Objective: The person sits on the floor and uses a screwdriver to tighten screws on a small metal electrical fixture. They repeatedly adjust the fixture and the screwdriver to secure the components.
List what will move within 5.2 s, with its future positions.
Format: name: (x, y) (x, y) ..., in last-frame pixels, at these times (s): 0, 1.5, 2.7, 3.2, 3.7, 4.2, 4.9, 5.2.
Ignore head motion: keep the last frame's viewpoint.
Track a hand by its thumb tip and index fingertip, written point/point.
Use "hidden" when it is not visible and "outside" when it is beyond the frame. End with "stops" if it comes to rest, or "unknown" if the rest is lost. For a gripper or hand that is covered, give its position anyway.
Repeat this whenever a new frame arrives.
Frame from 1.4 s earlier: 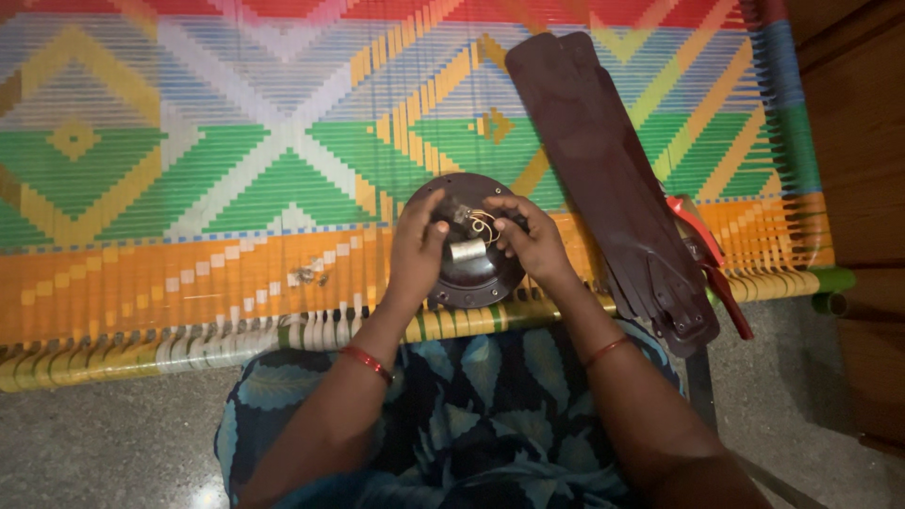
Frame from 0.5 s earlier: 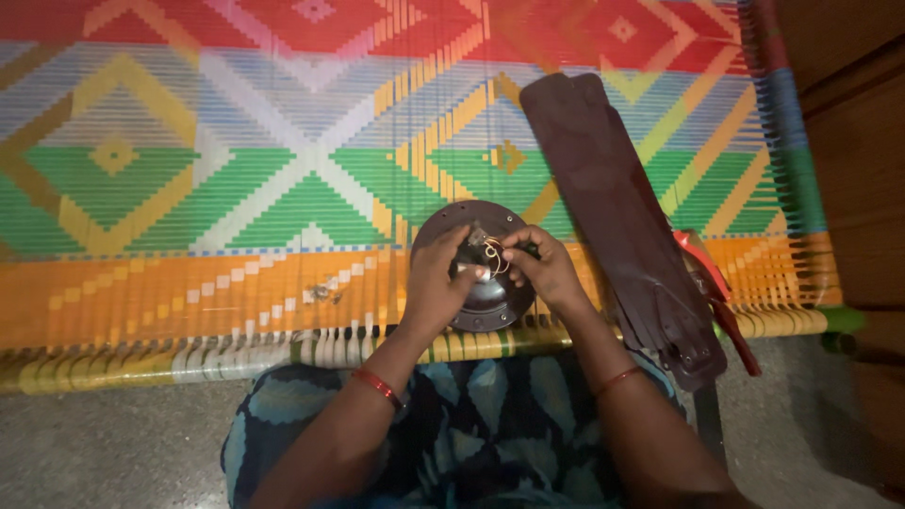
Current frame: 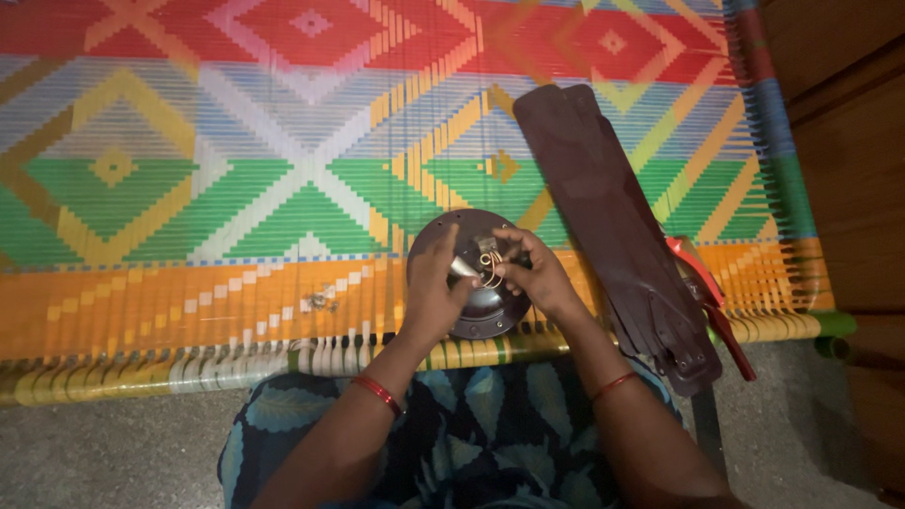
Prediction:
left hand: (475, 283)/(453, 224) (456, 266)/(449, 233) (481, 290)/(442, 245) (473, 291)/(443, 242) (475, 280)/(445, 239) (458, 274)/(464, 238) (479, 300)/(463, 236) (484, 296)/(468, 239)
right hand: (495, 271)/(497, 235) (513, 273)/(517, 273) (495, 263)/(492, 235) (503, 260)/(498, 239) (509, 263)/(503, 246) (509, 270)/(504, 246) (501, 259)/(499, 261) (505, 259)/(507, 263)

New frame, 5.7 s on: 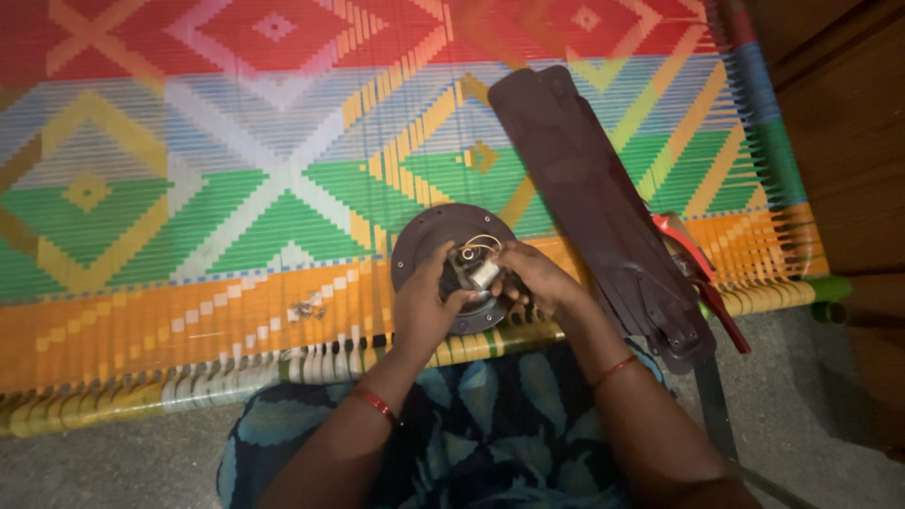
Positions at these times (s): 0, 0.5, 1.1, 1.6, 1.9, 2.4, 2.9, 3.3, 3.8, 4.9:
right hand: (493, 256)/(494, 264) (487, 255)/(487, 254) (479, 269)/(486, 260) (470, 275)/(483, 262) (476, 277)/(476, 274) (490, 265)/(489, 272) (484, 272)/(477, 266) (486, 279)/(481, 263) stops

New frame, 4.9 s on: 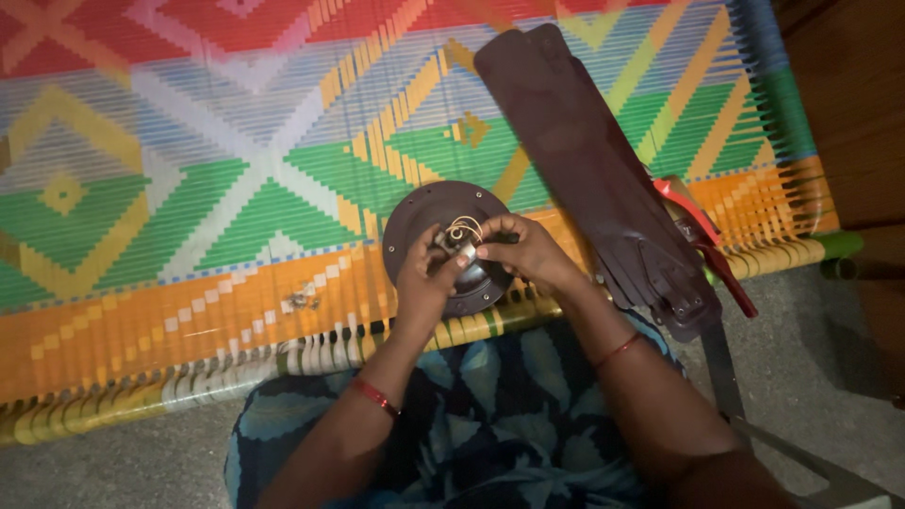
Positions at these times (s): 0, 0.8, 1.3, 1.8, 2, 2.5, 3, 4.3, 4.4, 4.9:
left hand: (464, 256)/(438, 225) (448, 248)/(440, 227) (440, 250)/(432, 233) (441, 250)/(428, 230) (438, 247)/(423, 216) (446, 253)/(418, 203) (445, 253)/(408, 199) (443, 259)/(436, 246) (444, 260)/(435, 242) (437, 262)/(419, 226)
right hand: (478, 253)/(479, 239) (482, 234)/(484, 222) (489, 221)/(490, 211) (473, 259)/(477, 210) (471, 265)/(476, 208) (471, 241)/(468, 202) (480, 241)/(482, 209) (474, 241)/(477, 212) (476, 244)/(480, 216) (483, 244)/(485, 219)

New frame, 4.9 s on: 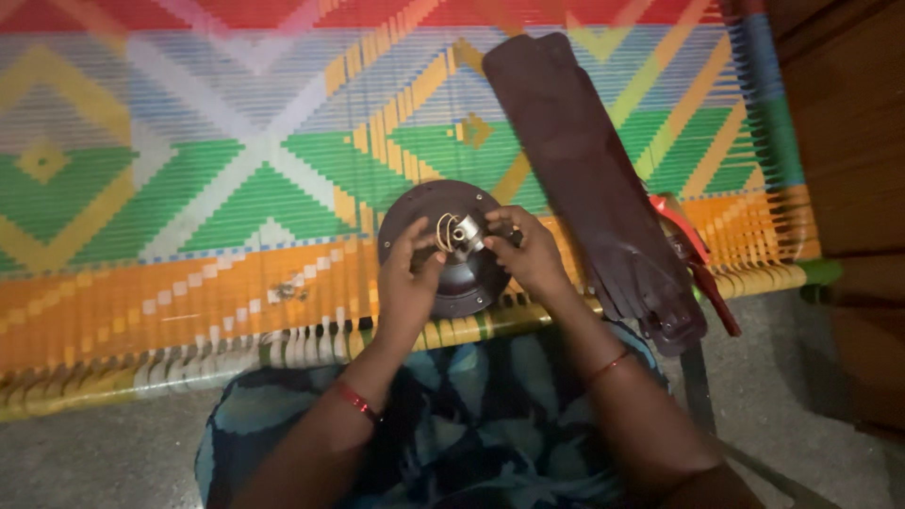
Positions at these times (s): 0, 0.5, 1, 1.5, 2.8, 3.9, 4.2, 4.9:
left hand: (439, 257)/(423, 219) (444, 257)/(448, 224) (434, 259)/(459, 227) (429, 256)/(455, 231) (412, 257)/(438, 210) (428, 260)/(439, 216) (426, 257)/(437, 218) (436, 256)/(439, 227)
right hand: (485, 241)/(489, 217) (495, 232)/(494, 214) (508, 216)/(507, 204) (490, 230)/(487, 211) (490, 233)/(487, 216) (485, 253)/(482, 222) (476, 286)/(489, 238) (461, 277)/(480, 234)

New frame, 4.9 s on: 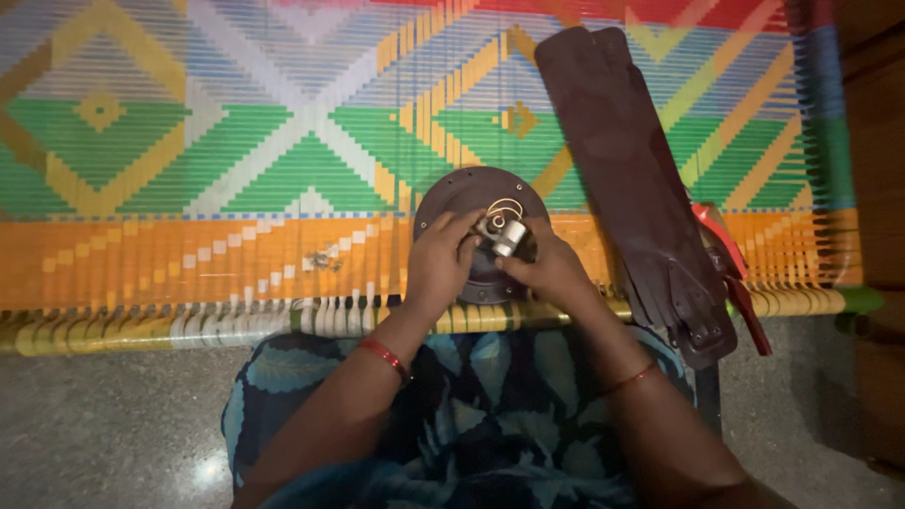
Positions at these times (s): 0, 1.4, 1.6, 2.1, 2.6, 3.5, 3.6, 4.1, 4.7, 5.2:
left hand: (476, 238)/(482, 210) (487, 242)/(479, 217) (483, 244)/(478, 218) (481, 241)/(476, 205) (482, 240)/(491, 200) (476, 237)/(490, 206) (475, 238)/(491, 206) (473, 233)/(489, 210) (472, 241)/(480, 206) (402, 274)/(395, 237)
right hand: (497, 263)/(519, 222) (511, 256)/(523, 221) (514, 257)/(524, 218) (509, 259)/(523, 219) (511, 246)/(520, 200) (511, 249)/(522, 205) (513, 250)/(522, 206) (511, 251)/(524, 207) (509, 250)/(521, 209) (511, 256)/(525, 202)

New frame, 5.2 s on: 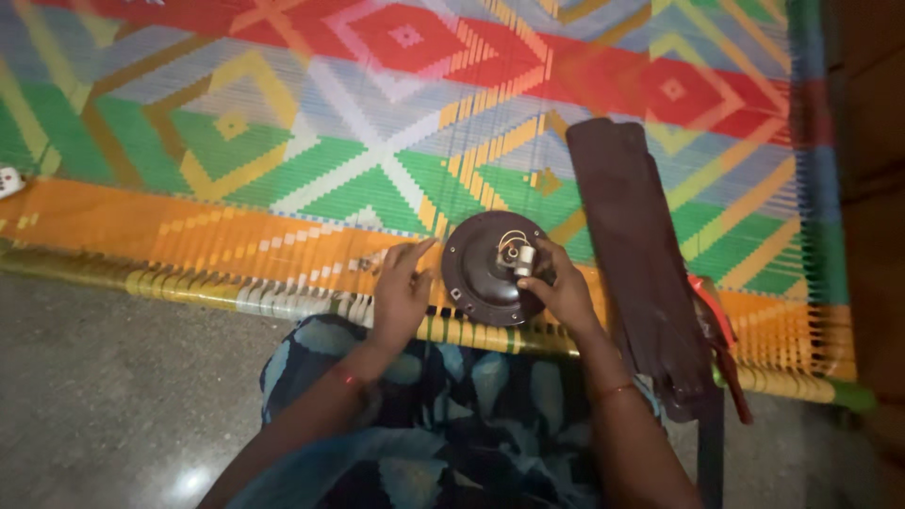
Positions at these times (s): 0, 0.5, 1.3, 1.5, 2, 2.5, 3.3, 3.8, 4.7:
black-handled screwdriver: hidden (571, 290) (531, 322) (542, 329) (567, 336) (572, 326) (554, 329) (561, 318) (565, 295)
left hand: (429, 272)/(430, 240) (458, 350)/(475, 329) (417, 334)/(433, 319) (409, 336)/(425, 319) (407, 342)/(418, 321) (413, 348)/(424, 327) (407, 335)/(411, 311) (409, 320)/(406, 296) (459, 299)/(454, 264)
right hand: (521, 283)/(539, 241) (567, 303)/(566, 272) (533, 347)/(529, 330) (549, 346)/(547, 328) (572, 346)/(591, 344) (588, 345)/(597, 322) (576, 348)/(572, 330) (591, 342)/(583, 325) (582, 309)/(583, 303)

